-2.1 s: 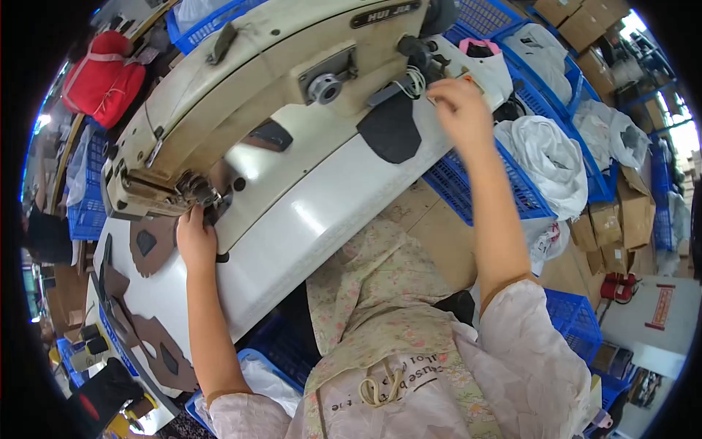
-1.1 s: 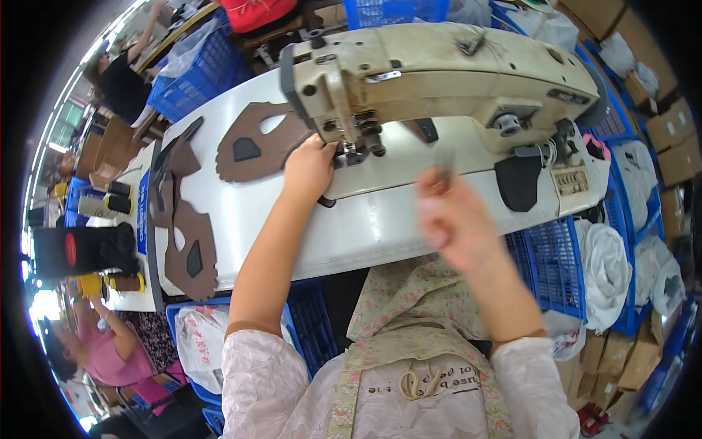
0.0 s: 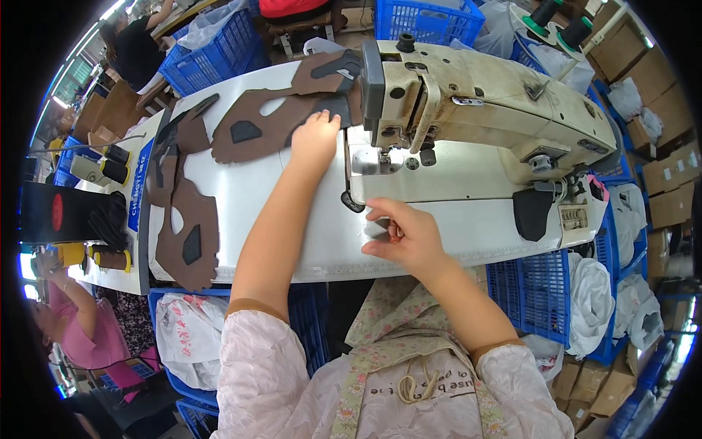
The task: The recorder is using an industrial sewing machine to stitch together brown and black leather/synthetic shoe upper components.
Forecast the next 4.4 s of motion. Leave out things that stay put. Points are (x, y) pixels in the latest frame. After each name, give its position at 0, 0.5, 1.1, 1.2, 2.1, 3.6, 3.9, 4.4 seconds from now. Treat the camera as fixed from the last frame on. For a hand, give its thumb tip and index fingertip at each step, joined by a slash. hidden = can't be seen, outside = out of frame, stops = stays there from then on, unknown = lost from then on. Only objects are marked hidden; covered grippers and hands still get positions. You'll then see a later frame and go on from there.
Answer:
orange thread snips: (387, 228) (352, 153) (354, 184) (365, 247) (576, 221) stops
brown shoe upper with black patches: (324, 104) (328, 98) (329, 100) (324, 97) (245, 124) (325, 40) (186, 52) (151, 321)
black pointed fabric panel: hidden hidden hidden hidden hidden (637, 214) (621, 199) (183, 285)
left hand: (329, 130)/(333, 117) (328, 126)/(335, 109) (329, 127)/(333, 112) (327, 126)/(330, 111) (305, 122)/(305, 110) (277, 67)/(276, 60) (151, 61)/(153, 48) (301, 327)/(229, 315)
right hand: (359, 246)/(368, 208) (356, 132)/(344, 137) (354, 154)/(343, 158) (353, 219)/(345, 219) (592, 178)/(593, 174) (632, 201)/(641, 201) (619, 220)/(623, 203) (232, 377)/(203, 290)

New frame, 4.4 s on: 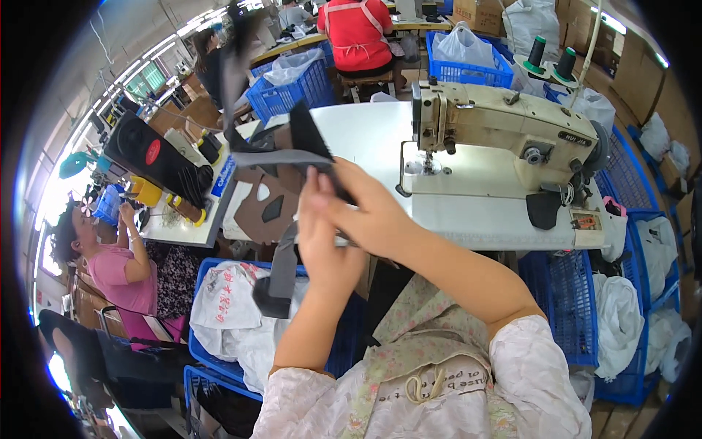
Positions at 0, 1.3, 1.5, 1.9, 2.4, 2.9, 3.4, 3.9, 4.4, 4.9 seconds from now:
brown shoe upper with black patches: (274, 165) (429, 278) (422, 275) (435, 270) (450, 261) (443, 262) (429, 264) stops
black pointed fabric panel: (315, 140) (471, 257) (462, 255) (477, 251) (488, 209) (441, 193) stops
left hand: (359, 210)/(324, 175) (433, 187)/(424, 173) (413, 185)/(395, 169) (422, 186)/(415, 181) (427, 201)/(422, 188) (419, 201)/(417, 181) (420, 200)/(424, 181) stops
right hand: (312, 203)/(313, 163) (470, 244)/(461, 251) (458, 240)/(453, 250) (475, 235)/(470, 245) (495, 221)/(493, 220) (440, 207)/(440, 198) (440, 218)/(439, 200) stops

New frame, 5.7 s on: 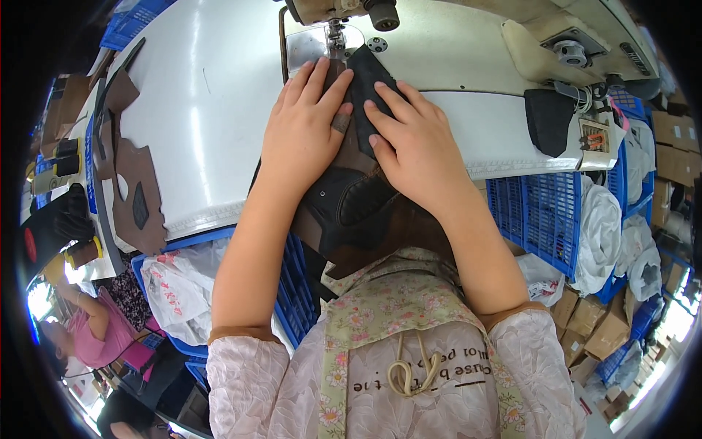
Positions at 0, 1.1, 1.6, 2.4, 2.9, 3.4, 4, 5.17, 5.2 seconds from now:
brown shoe upper with black patches: (371, 209) (370, 193) (368, 187) (370, 187) (370, 189) (370, 190) (370, 188) (365, 178) (365, 178)
black pointed fabric panel: (367, 86) (360, 66) (360, 63) (360, 59) stops
left hand: (342, 106)/(348, 72) (338, 84)/(327, 60) (335, 77)/(325, 54) (335, 82)/(328, 59) (332, 80)/(327, 58) (332, 82)/(325, 59) (333, 84)/(330, 57) (334, 88)/(321, 59) (334, 88)/(321, 59)
right hand: (378, 138)/(374, 107) (375, 114)/(365, 85) unknown

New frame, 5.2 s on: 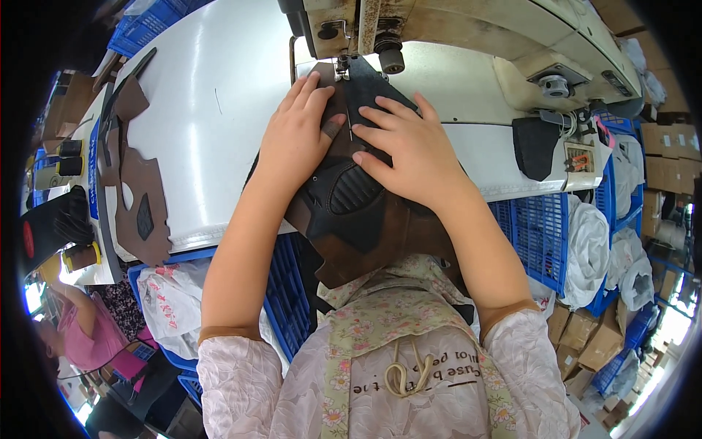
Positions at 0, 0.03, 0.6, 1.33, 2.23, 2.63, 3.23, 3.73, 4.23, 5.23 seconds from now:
brown shoe upper with black patches: (364, 203) (364, 203) (364, 201) (362, 193) (363, 179) (362, 171) (360, 166) (358, 153) (357, 145) (357, 139)
black pointed fabric panel: (367, 91) (367, 91) (369, 89) (371, 94) (370, 85) (370, 84) (370, 80) (366, 72) (365, 66) (362, 66)
left hand: (337, 117)/(326, 89) (337, 117)/(326, 89) (336, 113)/(325, 85) (334, 138)/(326, 100) (333, 120)/(324, 84) (332, 114)/(324, 79) (329, 106)/(324, 74) (318, 88)/(322, 64) (317, 80)/(319, 67) (317, 74)/(317, 68)
right hand: (362, 155)/(363, 131) (363, 156)/(363, 132) (361, 155)/(359, 129) (365, 153)/(368, 132) (364, 138)/(364, 117) (368, 134)/(363, 113) (367, 129)/(362, 108) (363, 126)/(361, 96) (360, 112)/(358, 86) (359, 102)/(357, 79)

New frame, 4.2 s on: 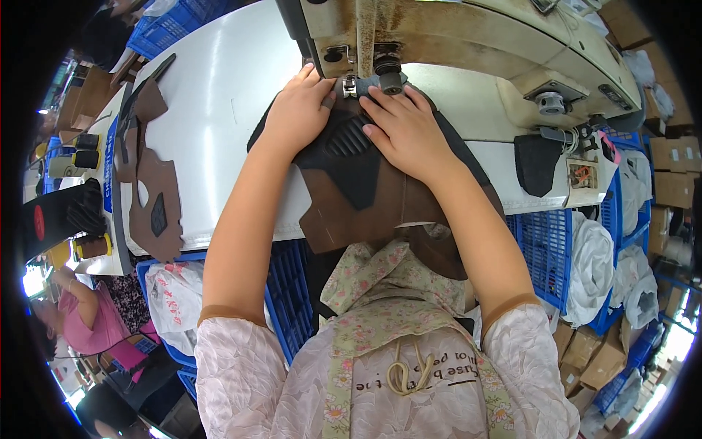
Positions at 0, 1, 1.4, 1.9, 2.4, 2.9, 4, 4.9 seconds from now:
brown shoe upper with black patches: (364, 159) (364, 154) (364, 153) (370, 152) (312, 147) (295, 139) stops
black pointed fabric panel: (373, 85) (371, 84) (368, 84) (378, 91) (391, 82) (398, 78) stops
left hand: (329, 96)/(331, 83) (329, 90)/(328, 84) (331, 88)/(328, 85) (303, 161)/(283, 141) (263, 105)/(267, 82) (370, 155)/(360, 115) (354, 160)/(360, 143) (362, 160)/(368, 137)
right hand: (367, 128)/(367, 103) (367, 119)/(365, 96) (369, 118)/(368, 95) (388, 105)/(383, 85) (368, 128)/(373, 109) (373, 116)/(368, 105) stops

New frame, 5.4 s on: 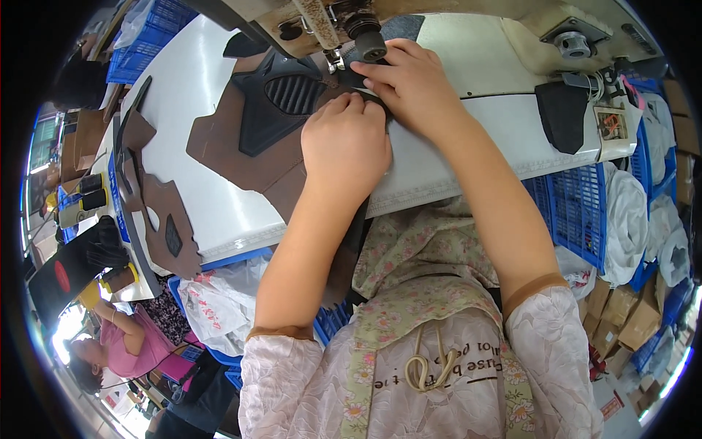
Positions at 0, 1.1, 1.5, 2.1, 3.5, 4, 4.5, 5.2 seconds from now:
brown shoe upper with black patches: (285, 130) (293, 126) (295, 121) (298, 119) (304, 127) (313, 127) (255, 117) (242, 101)
black pointed fabric panel: (393, 35) (360, 56) (355, 59) (358, 58) (359, 54) (358, 55) (361, 50) (354, 88)
left hand: (369, 129)/(368, 110) (382, 105)/(377, 103) (382, 94)/(378, 97) (383, 89)/(377, 94) (386, 120)/(383, 108) (306, 252)/(327, 237) (164, 239)/(156, 219) (316, 120)/(327, 89)
right hand: (371, 84)/(359, 70) (371, 69)/(365, 60) (368, 59)/(355, 50) (372, 62)/(371, 53) (374, 58)/(357, 49) (372, 61)/(371, 53) (356, 74)/(353, 61) (377, 108)/(375, 88)

